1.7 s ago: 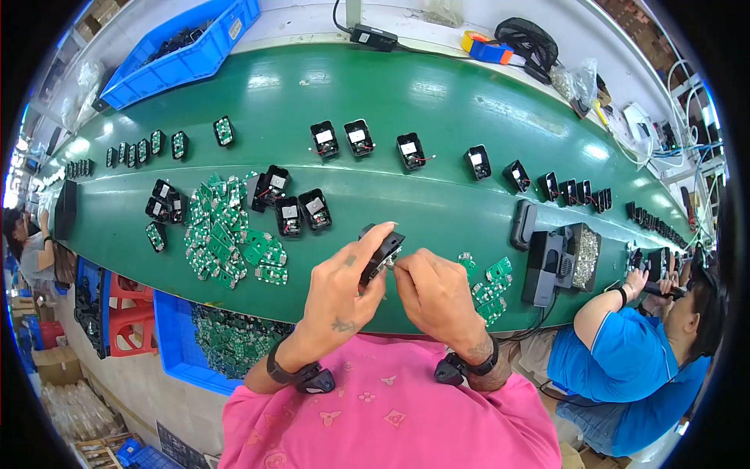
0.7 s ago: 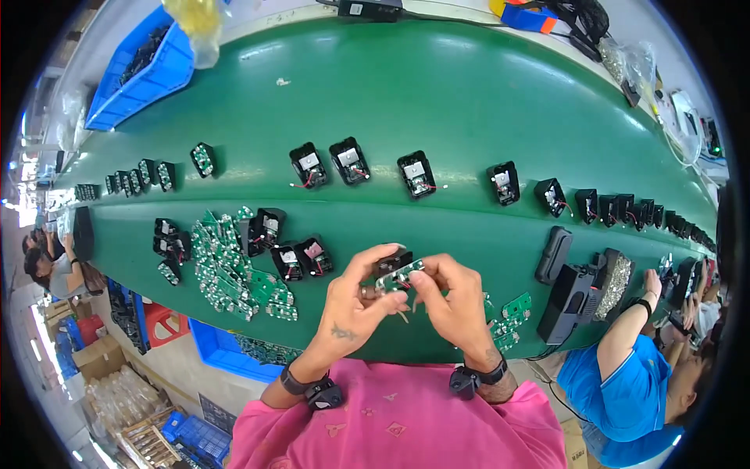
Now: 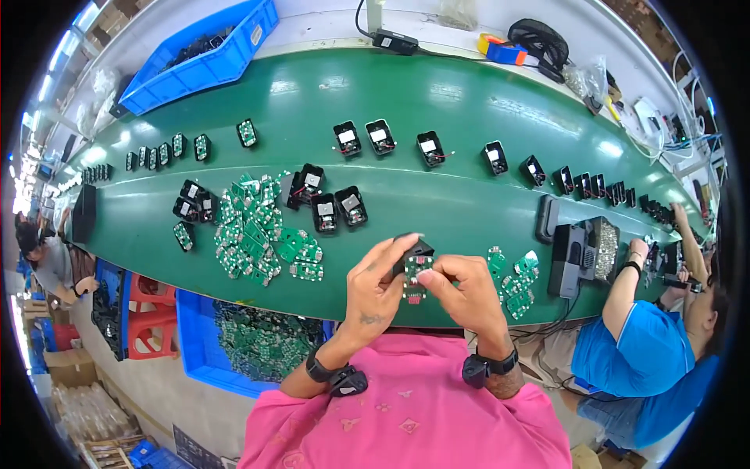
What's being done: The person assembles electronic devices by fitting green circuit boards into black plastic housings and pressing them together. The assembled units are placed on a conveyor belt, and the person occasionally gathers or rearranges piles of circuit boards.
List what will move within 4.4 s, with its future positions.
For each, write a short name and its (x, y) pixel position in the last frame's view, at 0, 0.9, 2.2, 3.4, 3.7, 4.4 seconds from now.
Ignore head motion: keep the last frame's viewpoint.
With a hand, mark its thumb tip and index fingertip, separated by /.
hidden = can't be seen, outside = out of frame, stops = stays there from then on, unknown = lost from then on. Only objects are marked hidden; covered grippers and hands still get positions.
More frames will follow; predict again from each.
black plastic housing: (412, 257) (416, 245) (393, 211) (278, 130) (268, 130) (293, 127)
green circuit board: (416, 277) (418, 252) (400, 219) (276, 128) (280, 127) (292, 126)
black plastic housing: (347, 138) (347, 138) (347, 138) (347, 138) (347, 138) (426, 206)
left hand: (399, 273)/(412, 235) (409, 249)/(412, 231) (389, 216)/(394, 198) (293, 127)/(270, 139) (285, 127)/(260, 126) (429, 238)/(439, 172)
right hand: (420, 277)/(432, 287) (423, 248)/(422, 216) (395, 245)/(391, 195) (487, 234)/(491, 217) (533, 269)/(541, 259) (471, 259)/(480, 248)

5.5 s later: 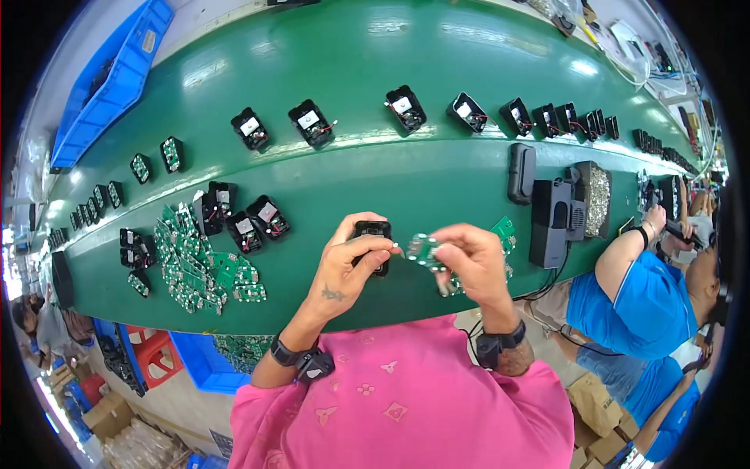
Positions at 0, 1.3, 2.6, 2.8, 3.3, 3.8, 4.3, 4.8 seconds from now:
black plastic housing: (371, 245) (391, 241) (386, 212) (391, 219) (389, 218) (391, 211) (394, 224) (353, 233)
green circuit board: (427, 251) (389, 237) (392, 224) (391, 230) (399, 235) (394, 227) (395, 227) (351, 238)
left hand: (385, 254)/(392, 248) (392, 240)/(384, 211) (385, 231)/(370, 184) (402, 237)/(389, 187) (398, 235)/(402, 190) (379, 228)/(378, 177) (379, 219)/(381, 192) (350, 226)/(347, 201)
right hand: (435, 247)/(432, 243) (391, 243)/(386, 233) (403, 230)/(408, 226) (411, 223)/(415, 224) (427, 216)/(426, 231) (410, 218)/(415, 229) (403, 219)/(405, 191) (364, 223)/(352, 190)

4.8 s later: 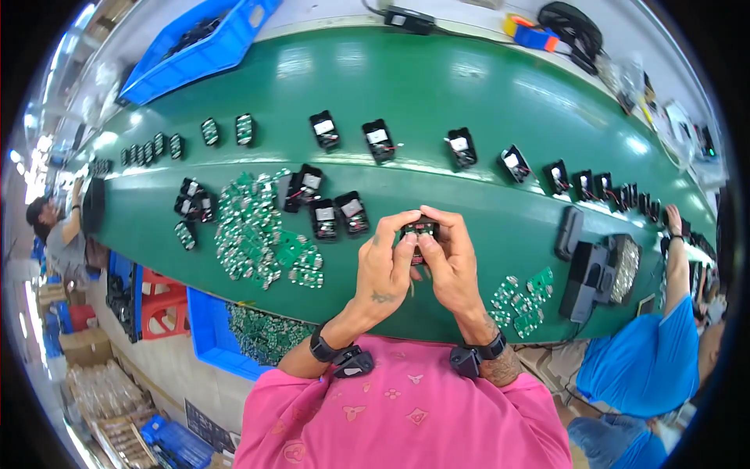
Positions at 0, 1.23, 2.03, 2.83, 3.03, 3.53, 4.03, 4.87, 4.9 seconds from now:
black plastic housing: (418, 238) hidden (266, 127) stops
green circuit board: (418, 240) hidden (265, 125) stops
black plastic housing: (325, 130) (322, 131) (444, 243) (456, 251) (460, 254) (461, 261) stops
green circuit board: hidden (507, 286) (453, 266) (463, 270) (468, 277) (463, 272) (460, 267) (452, 275) (452, 275)
left hand: (410, 236)/(412, 215) (345, 152)/(340, 111) (445, 269)/(447, 263) (459, 287)/(454, 223) (458, 289)/(458, 227) (466, 283)/(461, 236) (463, 277)/(463, 237) (461, 283)/(463, 236) (461, 285)/(464, 237)
right hand: (421, 237)/(418, 208) (505, 293)/(521, 275) (467, 274)/(464, 258) (467, 280)/(465, 263) (470, 282)/(468, 271) (469, 277)/(469, 262) (471, 267)/(473, 254) (464, 279)/(469, 270) (464, 279)/(469, 271)

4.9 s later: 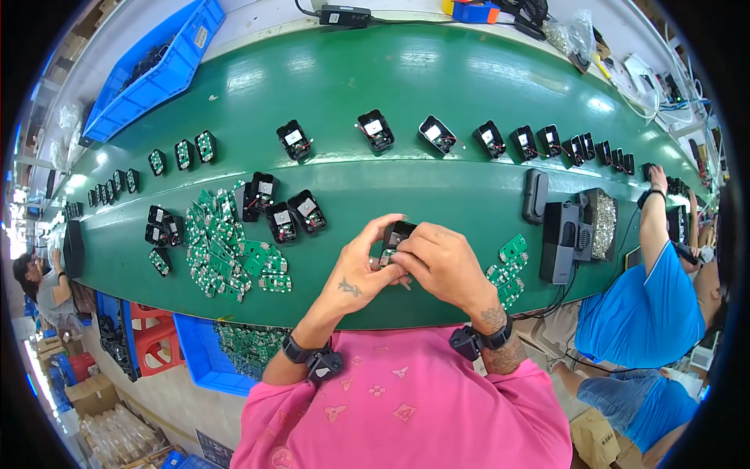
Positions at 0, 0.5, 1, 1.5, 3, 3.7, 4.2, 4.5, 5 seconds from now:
black plastic housing: (398, 242) (400, 241) (394, 239) (394, 245) (384, 220) (375, 219) (387, 218) (385, 226) (388, 217)
green circuit board: (389, 256) (394, 246) (389, 243) (392, 246) (390, 235) (379, 226) (411, 221) (396, 244) (383, 230)
left hand: (401, 264)/(397, 216) (401, 259)/(399, 222) (398, 257)/(396, 221) (397, 254)/(396, 225) (379, 244)/(371, 201) (376, 235)/(370, 197) (387, 249)/(384, 193) (385, 249)/(385, 201) (373, 235)/(374, 191)
right hand: (402, 257)/(406, 249) (409, 246)/(413, 242) (408, 251)/(418, 253) (405, 243)/(410, 241) (401, 251)/(406, 252) (396, 235)/(400, 238) (421, 225)/(421, 224) (401, 225)/(405, 239) (393, 239)/(397, 246)

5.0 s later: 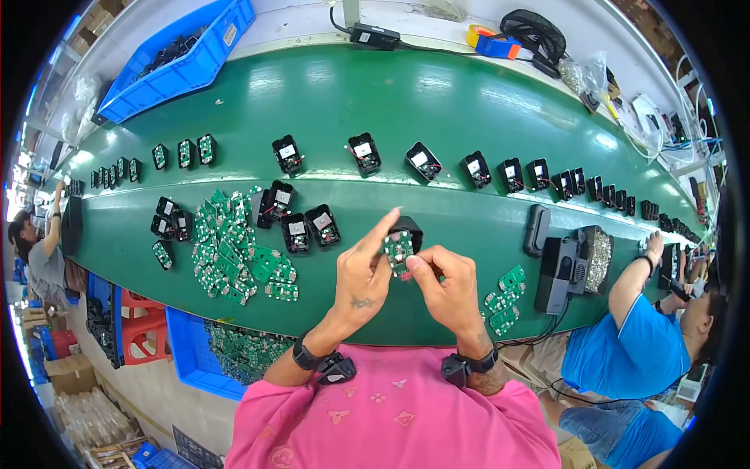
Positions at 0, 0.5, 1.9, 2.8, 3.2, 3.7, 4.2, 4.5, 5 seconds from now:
black plastic housing: (404, 240) (397, 247) (302, 192) (260, 140) stops
green circuit board: (400, 252) (396, 250) (304, 191) (260, 139) stops
black plastic housing: (287, 154) (287, 154) (287, 154) (288, 146) (357, 156) (364, 257) (325, 259) (399, 272) (458, 303)
green circuit board: (511, 279) (511, 279) (511, 279) (511, 279) (511, 279) (511, 279) (526, 256) (524, 258) (510, 263)
black plastic housing: (364, 154) (364, 154) (364, 154) (364, 154) (385, 151) (390, 248) (351, 241) stops
black plastic housing: (322, 225) (322, 225) (322, 225) (322, 225) (322, 225) (342, 220) (353, 197) stops
black plastic housing: (295, 232) (295, 232) (295, 232) (295, 232) (295, 232) (320, 227) (326, 230) stops
left hand: (388, 256)/(395, 215) (391, 244)/(389, 220) (296, 191)/(300, 173) (297, 161)/(294, 126) (357, 178)/(375, 141) (355, 280)/(372, 254) (319, 275)/(323, 233) (397, 298)/(385, 240) (428, 331)/(449, 321)
right hand: (409, 262)/(411, 268) (408, 258)/(413, 257) (363, 248)/(371, 191) (460, 286)/(498, 250) (460, 284)/(498, 251) (464, 284)/(499, 252) (488, 276)/(512, 250) (506, 266)/(524, 244) (504, 264)/(505, 245)

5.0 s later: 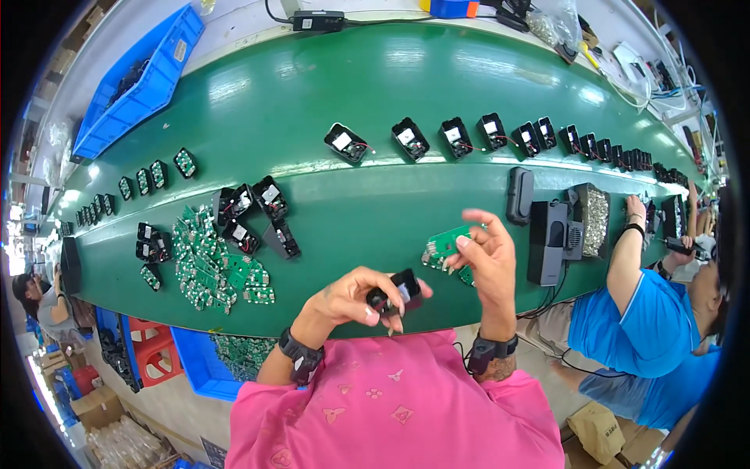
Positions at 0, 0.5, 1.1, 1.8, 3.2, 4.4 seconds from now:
black plastic housing: (394, 292) (369, 243) (371, 243) (390, 244) (400, 234) (425, 215)
green circuit board: (449, 243) (433, 244) (393, 253) (389, 252) (407, 252) (472, 213)
left hand: (371, 323)/(396, 310) (385, 272)/(392, 251) (386, 266)/(389, 256) (392, 259)/(388, 218) (394, 260)/(402, 219) (418, 242)/(428, 200)
right hand: (461, 240)/(462, 218) (455, 240)/(450, 245) (410, 256)/(411, 244) (408, 256)/(410, 240) (409, 263)/(410, 264) (449, 211)/(452, 234)

